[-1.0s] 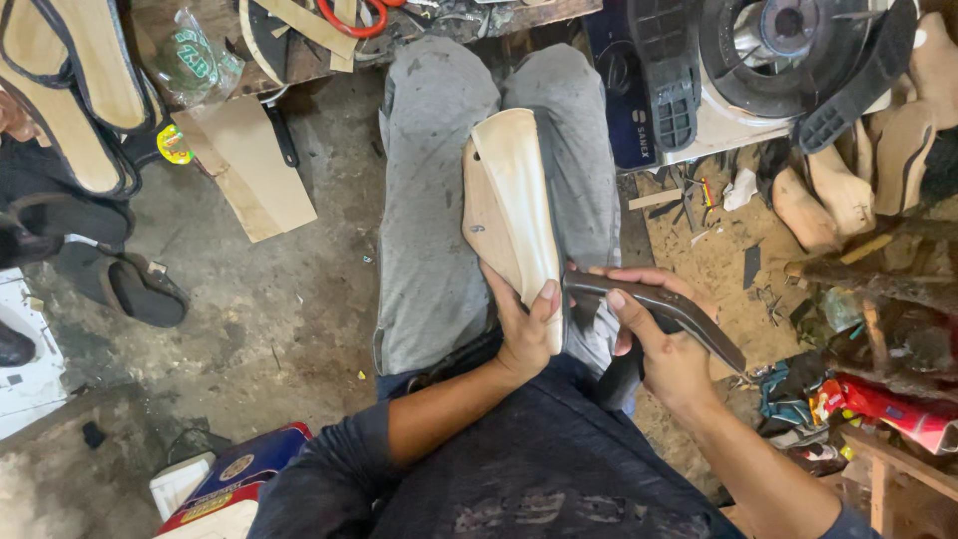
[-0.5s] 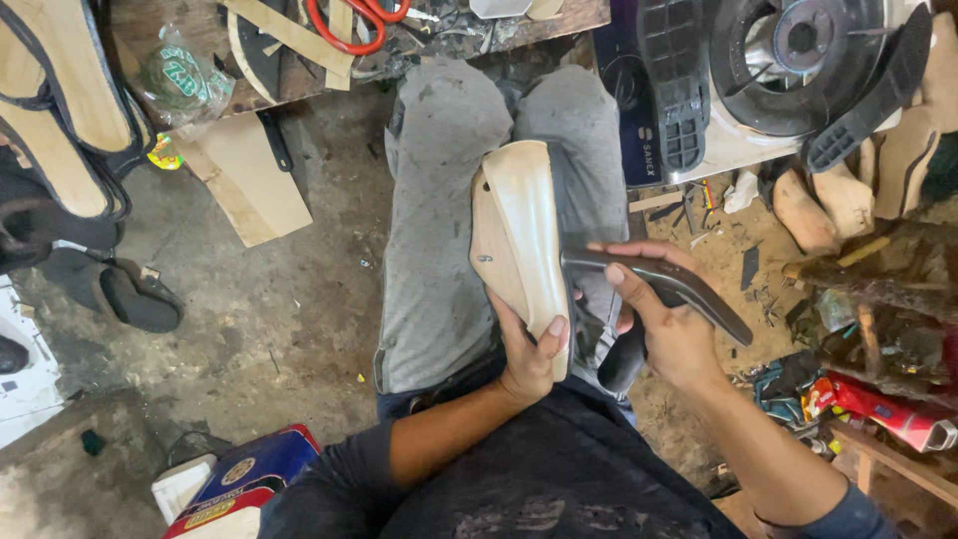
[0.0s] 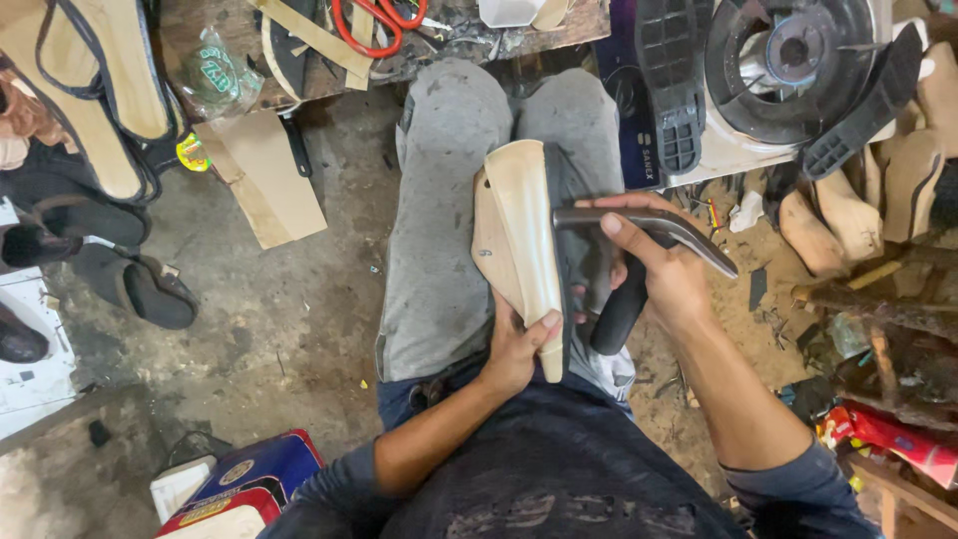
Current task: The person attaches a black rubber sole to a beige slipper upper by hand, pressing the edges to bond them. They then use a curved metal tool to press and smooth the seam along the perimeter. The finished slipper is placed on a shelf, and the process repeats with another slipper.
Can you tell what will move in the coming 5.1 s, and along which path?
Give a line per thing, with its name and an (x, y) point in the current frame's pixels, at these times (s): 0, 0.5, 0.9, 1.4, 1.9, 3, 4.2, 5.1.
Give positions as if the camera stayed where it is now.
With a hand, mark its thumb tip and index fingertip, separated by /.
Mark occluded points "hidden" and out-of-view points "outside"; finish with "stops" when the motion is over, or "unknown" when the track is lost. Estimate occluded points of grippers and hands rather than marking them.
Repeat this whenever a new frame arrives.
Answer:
beige slipper with black sole on a shoe last: (522, 247) (520, 284) (520, 269) (518, 248) (521, 250) (523, 275) (570, 66) (510, 78)
curved metal hammer tool with black handle: (647, 229) (648, 283) (648, 266) (645, 233) (661, 188) (677, 304) (583, 445) (583, 445)
left hand: (556, 318)/(525, 265) (537, 213)/(542, 191) (540, 207)/(544, 187) (547, 204)/(548, 178) (544, 206)/(548, 183) (521, 316)/(518, 260) (523, 119)/outside (475, 166)/(445, 30)
right hand: (610, 225)/(604, 210) (634, 279)/(620, 260) (610, 271)/(607, 253) (625, 239)/(619, 224) (625, 207)/(618, 194) (641, 297)/(629, 274) outside (700, 65)/outside

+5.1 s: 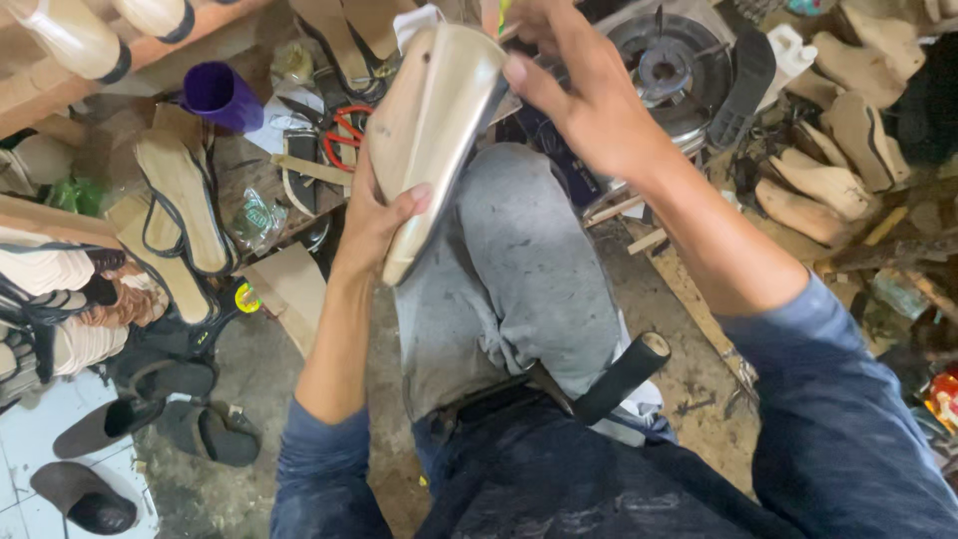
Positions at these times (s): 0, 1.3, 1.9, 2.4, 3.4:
beige slipper with black sole on a shoe last: (434, 135) (489, 273) (488, 266) (455, 204) (465, 229)
curved metal hammer tool with black handle: (587, 407) (574, 201) (569, 165) (583, 204) (584, 250)
left hand: (426, 197)/(386, 122) (488, 222)/(493, 216) (488, 212)/(493, 210) (455, 188)/(459, 177) (486, 243)/(479, 234)
right hand: (518, 71)/(511, 34) (557, 217)/(548, 207) (537, 194)/(527, 189) (585, 220)/(569, 196) (585, 265)/(565, 248)

